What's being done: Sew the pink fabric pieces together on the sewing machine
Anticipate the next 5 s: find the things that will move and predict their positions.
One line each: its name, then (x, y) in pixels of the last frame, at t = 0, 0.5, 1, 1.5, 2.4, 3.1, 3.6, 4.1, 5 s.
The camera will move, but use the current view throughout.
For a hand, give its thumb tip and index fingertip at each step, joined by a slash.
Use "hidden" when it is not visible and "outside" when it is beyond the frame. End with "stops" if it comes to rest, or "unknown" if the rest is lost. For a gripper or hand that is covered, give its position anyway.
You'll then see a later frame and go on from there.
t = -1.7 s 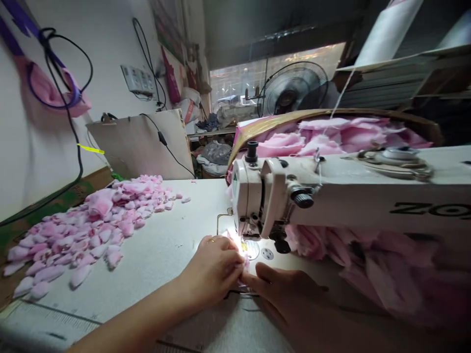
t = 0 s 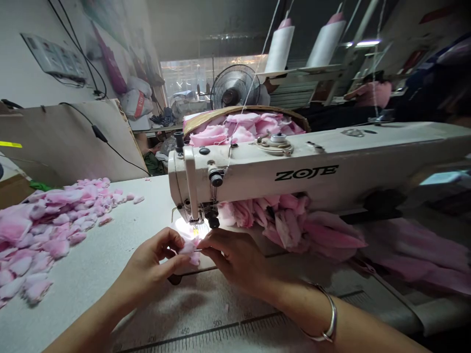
small pink fabric petal: (189, 247) (187, 244) (191, 245) (195, 243) stops
left hand: (190, 251)/(183, 251) (184, 245)/(178, 248) (189, 248)/(185, 250) (191, 241)/(187, 246) (189, 244)/(191, 245) (192, 248)/(198, 244) (185, 248)/(198, 244) (185, 250)/(199, 245) (190, 253)/(201, 246)
right hand: (204, 248)/(197, 250) (206, 246)/(198, 245) (205, 246)/(198, 247) (222, 237)/(218, 239) (212, 233)/(212, 233) (208, 232)/(212, 234) (213, 235)/(209, 237) (211, 232)/(213, 235) (213, 232)/(215, 235)

